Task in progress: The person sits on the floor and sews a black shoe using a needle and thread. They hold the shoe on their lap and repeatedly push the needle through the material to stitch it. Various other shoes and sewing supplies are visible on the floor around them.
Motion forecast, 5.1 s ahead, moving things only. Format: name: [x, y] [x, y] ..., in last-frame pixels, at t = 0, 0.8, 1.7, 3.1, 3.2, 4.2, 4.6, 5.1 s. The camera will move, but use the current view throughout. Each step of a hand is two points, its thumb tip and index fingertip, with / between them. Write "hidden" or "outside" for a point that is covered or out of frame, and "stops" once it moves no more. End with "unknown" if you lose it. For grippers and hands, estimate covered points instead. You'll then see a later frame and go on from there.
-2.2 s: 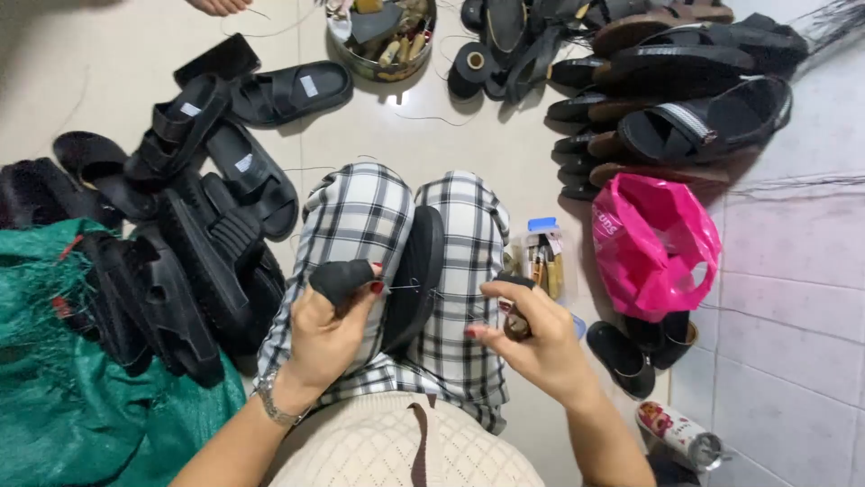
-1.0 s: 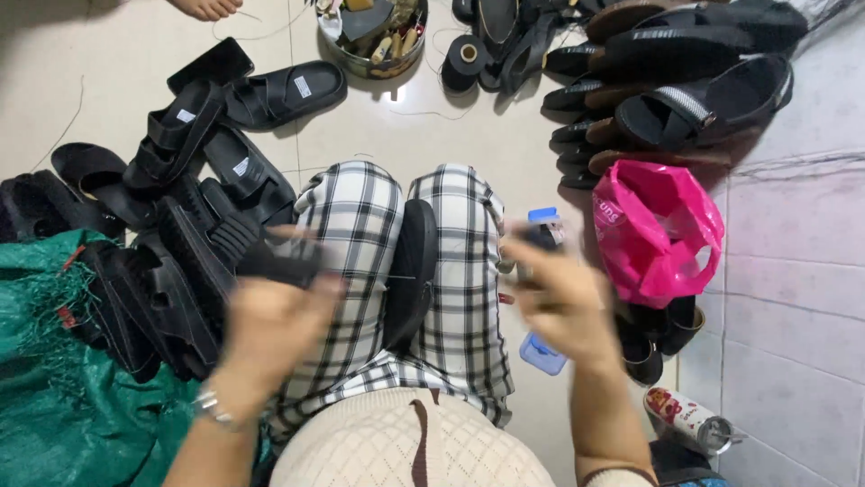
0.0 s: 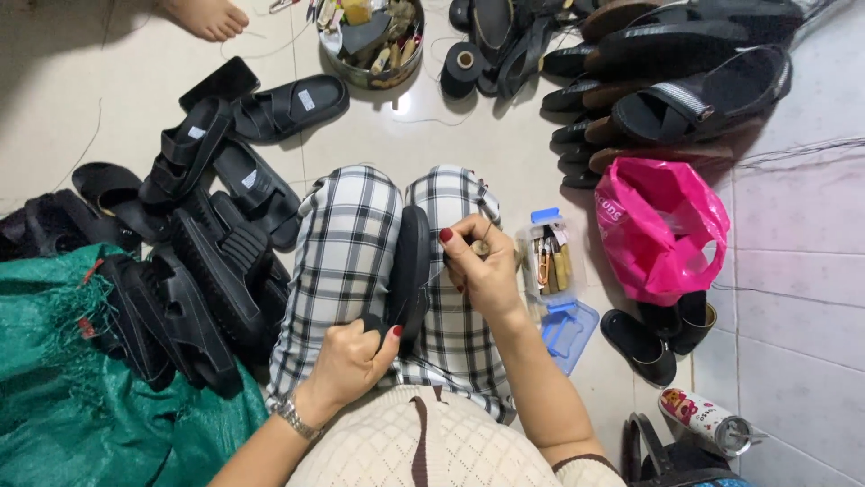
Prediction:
wooden-handled sewing awl: [470, 253] [457, 295] [440, 289] [510, 331] [495, 319] [508, 304] [499, 310] [489, 316]
thin sewing thread: [430, 280] [400, 289] [399, 283] [396, 292] [400, 289] [400, 285] [404, 287] [400, 282]
left hand: [394, 330]/[367, 362] [403, 326]/[401, 228] [408, 311]/[409, 237] [384, 311]/[377, 280] [387, 303]/[376, 277] [376, 295]/[373, 274] [378, 299]/[376, 282] [281, 267]/[262, 252]
right hand: [448, 238]/[451, 244] [474, 312]/[435, 282] [452, 295]/[426, 285] [469, 349]/[475, 299] [457, 320]/[452, 301] [466, 303]/[463, 310] [477, 280]/[451, 260] [553, 295]/[547, 266]

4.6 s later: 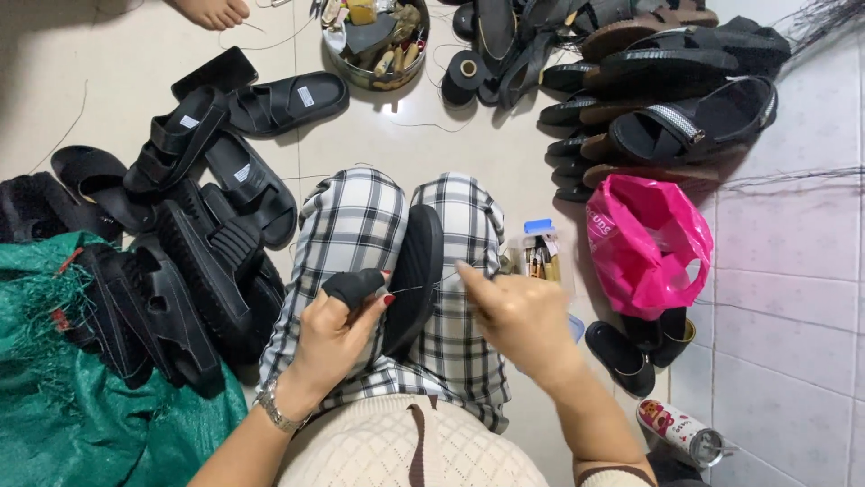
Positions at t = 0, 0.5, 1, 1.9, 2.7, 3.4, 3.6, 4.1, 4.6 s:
black slide sandal: [415, 279] [415, 279] [409, 278] [416, 250] stops
wooden-handled sewing awl: [504, 313] [493, 319] [484, 325] hidden [488, 274] [478, 283] [478, 283] hidden hidden
red thread snips: hidden [497, 295] [497, 295] [497, 295] [497, 295] [499, 302] [493, 316] [483, 306] [454, 278]
thin sewing thread: [409, 288] [406, 283] [426, 298] hidden hidden hidden hidden [443, 276] [449, 292]
left hand: [382, 299]/[381, 282] [287, 263]/[268, 248] [405, 305]/[366, 318] [218, 279]/[195, 270] [373, 233]/[335, 186] [366, 223]/[337, 177] [456, 305]/[457, 253] [493, 352]/[499, 342] [497, 380]/[509, 367]
right hand: [481, 284]/[457, 263] [556, 300]/[551, 272] [456, 323]/[458, 329] [531, 277]/[525, 269] [498, 276]/[501, 266] [492, 317]/[503, 309] [488, 320]/[486, 323] [494, 274]/[491, 236] [458, 286]/[454, 266]

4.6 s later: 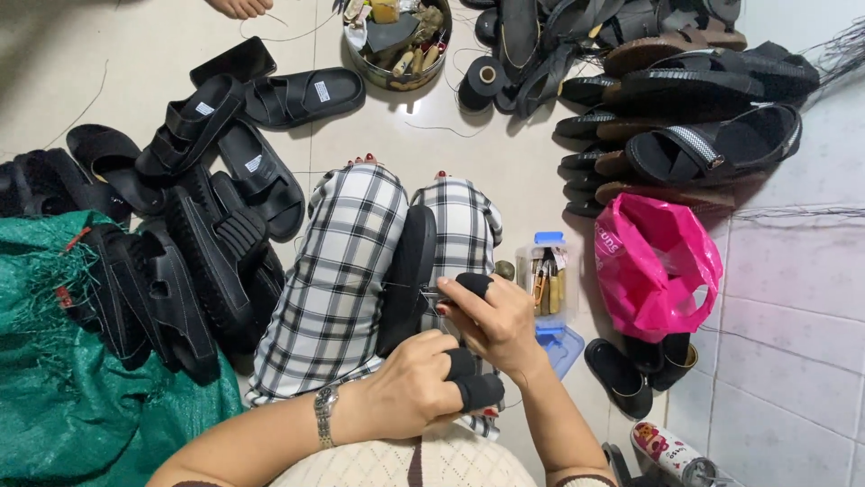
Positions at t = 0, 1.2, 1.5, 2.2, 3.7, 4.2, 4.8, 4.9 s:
black slide sandal: [408, 277] [408, 277] [408, 277] [408, 277] [372, 266] [359, 277] [398, 286] [399, 275]
wooden-handled sewing awl: hidden hidden hidden hidden [478, 285] [491, 292] [456, 319] [442, 329]
red thread snips: [435, 298] [430, 293] [433, 283] [415, 284] [515, 307] stops
thin sewing thread: [432, 308] [436, 313] [405, 277] [407, 286] hidden hidden hidden hidden
left hand: [473, 405]/[486, 394] [477, 404]/[485, 397] [475, 438]/[487, 427] [400, 297]/[362, 323] [402, 346]/[353, 348] [317, 301]/[301, 239] [376, 326]/[362, 326] [394, 312]/[364, 320]
right hand: [443, 302]/[440, 282] [441, 293]/[434, 275] [443, 286]/[438, 270] [450, 282]/[446, 275] [470, 283]/[473, 266] [489, 292]/[491, 285] [445, 343]/[443, 318] [422, 332]/[422, 300]

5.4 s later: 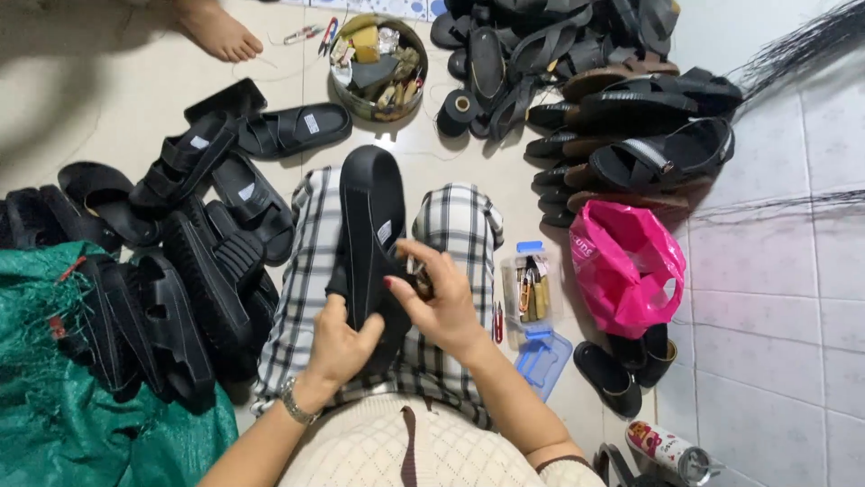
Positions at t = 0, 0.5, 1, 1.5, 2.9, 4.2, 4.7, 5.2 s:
black slide sandal: [370, 257] [393, 240] [391, 252] [391, 253] [391, 240] [389, 232] stops
wooden-handled sewing awl: [420, 283] [416, 274] [422, 302] [429, 336] [417, 328] [414, 341] [400, 343] [392, 340]
thin sewing thread: hidden hidden hidden hidden hidden [378, 337] [371, 349] [362, 354]
left hand: [380, 319]/[358, 322] [397, 297]/[374, 307] [394, 364]/[348, 326] [385, 367]/[351, 338] [407, 349]/[365, 334] [373, 349]/[370, 309] [357, 359]/[368, 313] [350, 370]/[374, 332]
right hand: [391, 282]/[400, 245] [407, 268]/[404, 257] [442, 344]/[419, 317] [435, 351]/[403, 327] [421, 333]/[401, 323] [385, 352]/[377, 356] [370, 371]/[376, 361] [372, 367]/[371, 371]

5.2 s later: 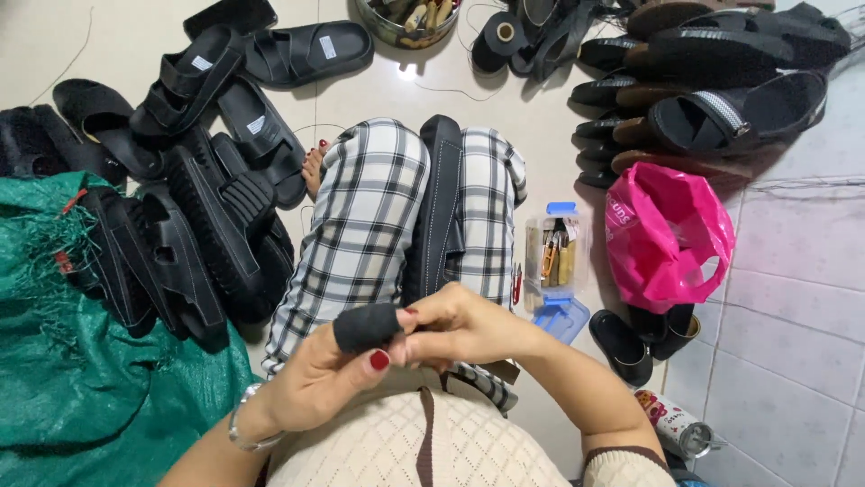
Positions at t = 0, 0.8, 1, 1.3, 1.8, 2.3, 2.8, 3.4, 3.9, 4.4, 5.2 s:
black slide sandal: [435, 214] [435, 214] [435, 214] [435, 214] [433, 221] [436, 222] [436, 226] [461, 222] [443, 221] stops
wooden-handled sewing awl: [427, 330] [439, 326] [441, 326] [465, 332] [504, 342] [801, 324] hidden hidden [476, 317] [480, 314] [471, 320]
thin sewing thread: [395, 345] [409, 330] [419, 333] [423, 332] [453, 334] hidden hidden hidden hidden hidden hidden
left hand: [381, 362]/[409, 322] [396, 334]/[398, 312] [411, 332]/[409, 317] [403, 343]/[402, 346] [449, 341]/[402, 305] [427, 327]/[402, 303] [424, 336]/[401, 305] [365, 285]/[356, 282] [433, 348]/[425, 255] [437, 346]/[428, 256] [439, 342]/[429, 262]
right hand: [405, 359]/[403, 361] [456, 345]/[448, 314] [452, 328]/[444, 314] [499, 352]/[466, 319] [479, 342]/[470, 331] [776, 311]/[824, 299] [657, 291]/[659, 288] [517, 325]/[492, 295] [482, 334]/[444, 308] [485, 325]/[445, 307] [477, 333]/[443, 309]

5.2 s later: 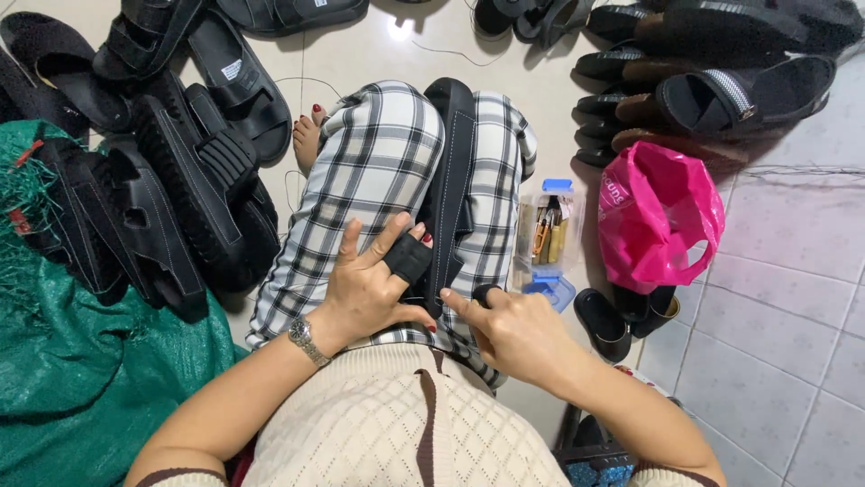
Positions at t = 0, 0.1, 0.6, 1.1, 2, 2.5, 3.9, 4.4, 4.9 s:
wooden-handled sewing awl: [472, 303] [472, 302] hidden hidden hidden hidden hidden hidden [492, 287]
thin sewing thread: hidden hidden hidden hidden hidden hidden hidden [447, 319] [450, 299]
left hand: [437, 324]/[431, 242] [435, 326]/[431, 242] [434, 321]/[431, 240] [382, 342]/[399, 324] [402, 302]/[370, 313] [442, 314]/[417, 288] [316, 298]/[311, 306] [398, 325]/[361, 329] [409, 318]/[379, 334]
right hand: [477, 317]/[443, 291] [473, 315]/[441, 293] [461, 308]/[440, 294] [475, 320]/[465, 299] [501, 342]/[474, 305] [500, 355]/[463, 302] [563, 277]/[572, 299] [464, 317]/[472, 311] [468, 283]/[466, 285]

